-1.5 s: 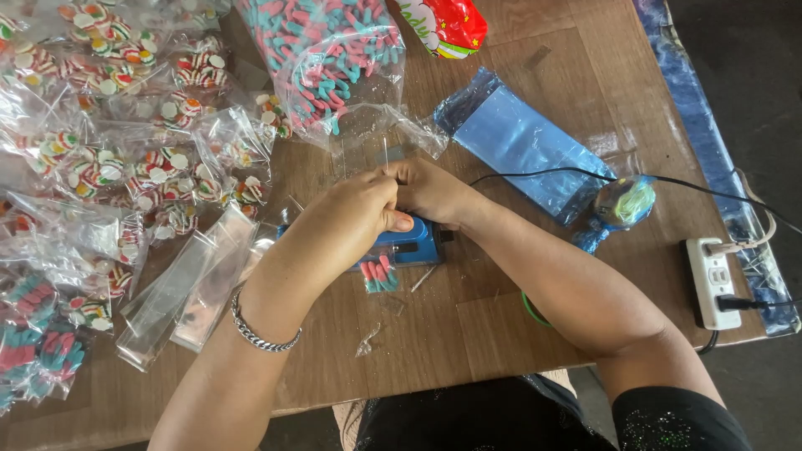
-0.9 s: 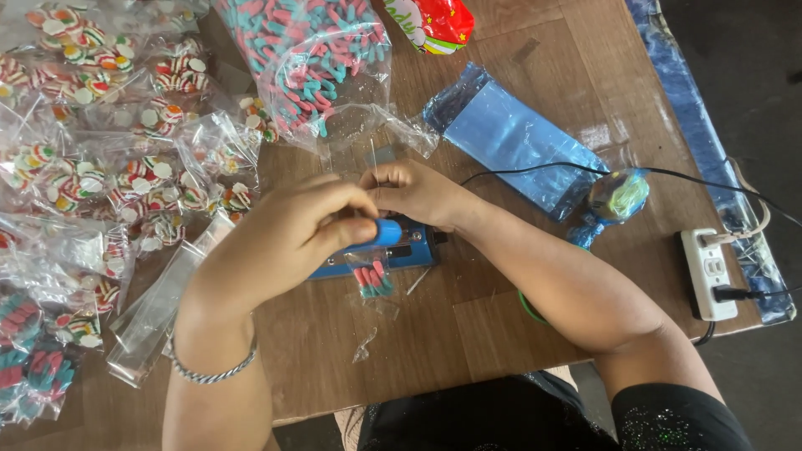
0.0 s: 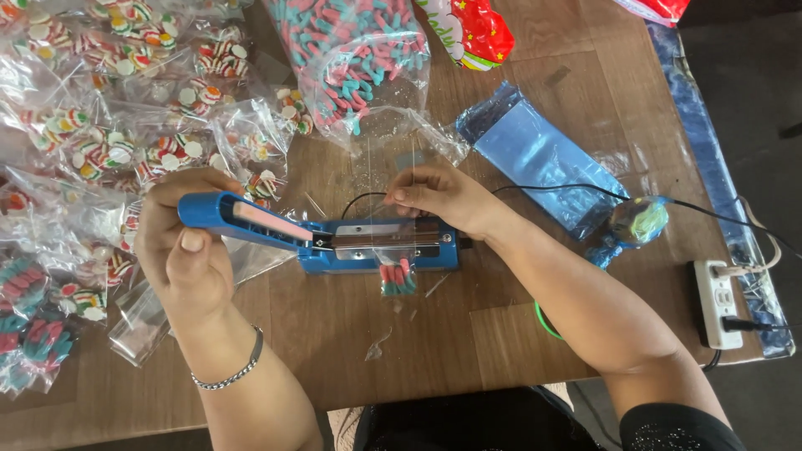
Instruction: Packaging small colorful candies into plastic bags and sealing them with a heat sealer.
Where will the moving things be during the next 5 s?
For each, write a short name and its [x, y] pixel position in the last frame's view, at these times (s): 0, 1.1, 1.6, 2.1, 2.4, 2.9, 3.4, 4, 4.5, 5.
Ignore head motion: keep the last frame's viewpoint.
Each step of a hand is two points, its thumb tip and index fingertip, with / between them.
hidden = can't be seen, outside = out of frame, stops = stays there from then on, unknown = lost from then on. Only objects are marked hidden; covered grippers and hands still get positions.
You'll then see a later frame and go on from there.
blue heat sealer: [351, 244] [340, 247] [328, 249] [388, 267] [335, 260] [326, 258] [329, 255] stops
small clear bag of pink and blue candies: [396, 248] [394, 250] [383, 249] [469, 253] [396, 247] [387, 243] stops
left hand: [196, 229]/[216, 203] [178, 237]/[216, 192] [176, 255]/[209, 192] [337, 195]/[359, 180] [206, 225]/[257, 187] [188, 231]/[240, 201] [192, 229]/[237, 203] [191, 235]/[241, 207] [191, 235]/[238, 209] [177, 240]/[230, 209]
right hand: [394, 194]/[390, 203] [396, 211]/[388, 205] [382, 204]/[369, 179] [488, 214]/[481, 201] [398, 203]/[393, 195] [390, 209]/[391, 214] [387, 212]/[386, 212] [388, 216]/[385, 216] stops

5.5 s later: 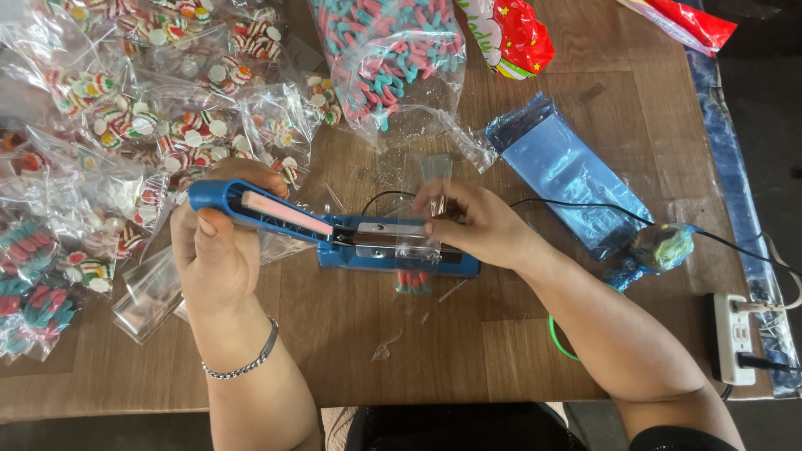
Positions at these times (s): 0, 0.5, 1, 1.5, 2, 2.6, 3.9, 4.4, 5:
blue heat sealer: [366, 243] [373, 240] [432, 249] [437, 253] [438, 254] [438, 259] [442, 260] [443, 260] [429, 256]
small clear bag of pink and blue candies: [417, 248] [419, 248] [416, 280] [420, 279] [420, 280] [418, 283] [418, 285] [419, 285] [424, 278]
left hand: [201, 214]/[260, 193] [258, 227]/[305, 199] [447, 222]/[465, 212] [456, 223]/[460, 221] [457, 228]/[454, 230] [460, 230]/[456, 227] [462, 232]/[459, 229] [463, 231]/[460, 226] [432, 223]/[440, 220]
right hand: [429, 226]/[419, 212] [423, 216]/[417, 214] [427, 212]/[431, 220] [439, 185]/[435, 204] [435, 196]/[447, 205] [437, 194]/[431, 197] [439, 194]/[431, 196] [441, 197]/[430, 198] [441, 192]/[437, 204]

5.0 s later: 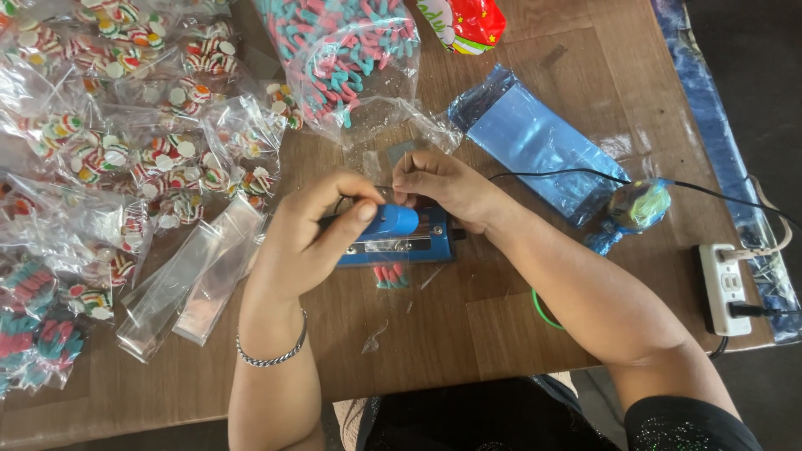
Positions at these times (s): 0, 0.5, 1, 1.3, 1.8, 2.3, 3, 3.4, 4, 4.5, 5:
blue heat sealer: [373, 241] [361, 237] [338, 238] stops
small clear bag of pink and blue candies: [391, 263] [385, 244] [384, 236] [385, 229] [384, 227] [384, 228] [378, 238] stops
left hand: [370, 208]/[381, 204] [314, 223]/[306, 193] [109, 238]/[173, 196] [114, 245]/[164, 207] [46, 264]/[147, 208] [82, 211]/[116, 189] [63, 211]/[89, 197] [54, 217]/[77, 204] [44, 225]/[68, 214] stops
right hand: [395, 176]/[396, 188] [394, 184]/[398, 192] [386, 200]/[387, 197] [391, 200]/[386, 192] [388, 198]/[384, 192] [388, 198]/[386, 194] [374, 206]/[369, 198] [374, 204]/[371, 203] stops

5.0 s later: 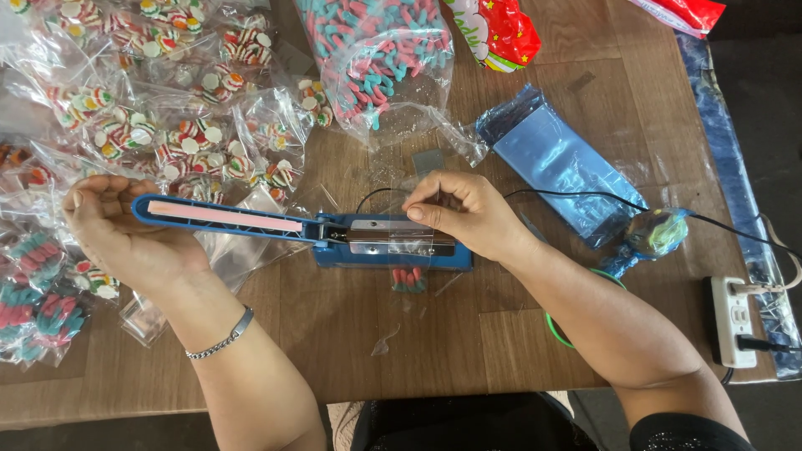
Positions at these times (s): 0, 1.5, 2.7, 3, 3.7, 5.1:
small clear bag of pink and blue candies: [410, 246] [514, 167] [542, 157] [540, 149] [551, 142] [553, 139]
left hand: [84, 197]/[106, 190] [34, 254]/[58, 232] [381, 137]/[365, 131] [377, 102]/[374, 105] [415, 118]/[410, 99] [403, 110]/[405, 108]
right hand: [409, 212]/[407, 210] [519, 150]/[538, 140] [528, 121]/[539, 114] [522, 120]/[534, 114] [540, 110]/[552, 108] [542, 108]/[553, 109]

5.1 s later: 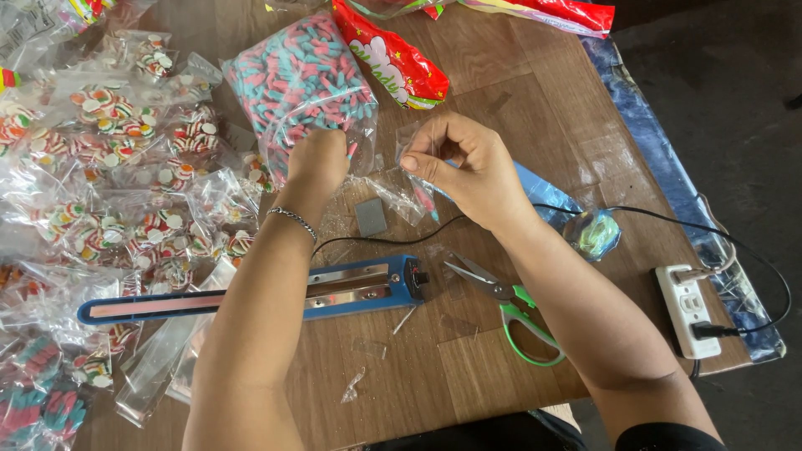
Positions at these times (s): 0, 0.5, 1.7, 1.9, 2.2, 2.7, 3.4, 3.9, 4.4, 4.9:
left hand: [340, 162]/[343, 159] [308, 154]/[314, 156] [337, 148]/[340, 148] [340, 145]/[343, 145] [330, 149]/[337, 152] [339, 152]/[348, 149] [309, 152]/[318, 152] [309, 151]/[315, 154] [337, 141]/[332, 148] [348, 144]/[346, 145]

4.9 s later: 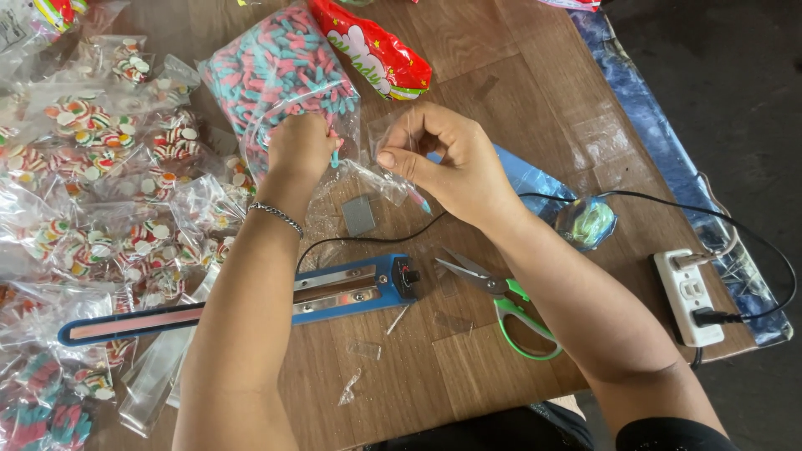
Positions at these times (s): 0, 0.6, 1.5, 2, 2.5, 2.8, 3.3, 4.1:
left hand: [331, 139]/[330, 141] [329, 148]/[330, 144] [350, 160]/[342, 147] [324, 147]/[334, 144] [308, 151]/[305, 151] [307, 149]/[304, 152] [326, 146]/[335, 146] [350, 163]/[347, 158]

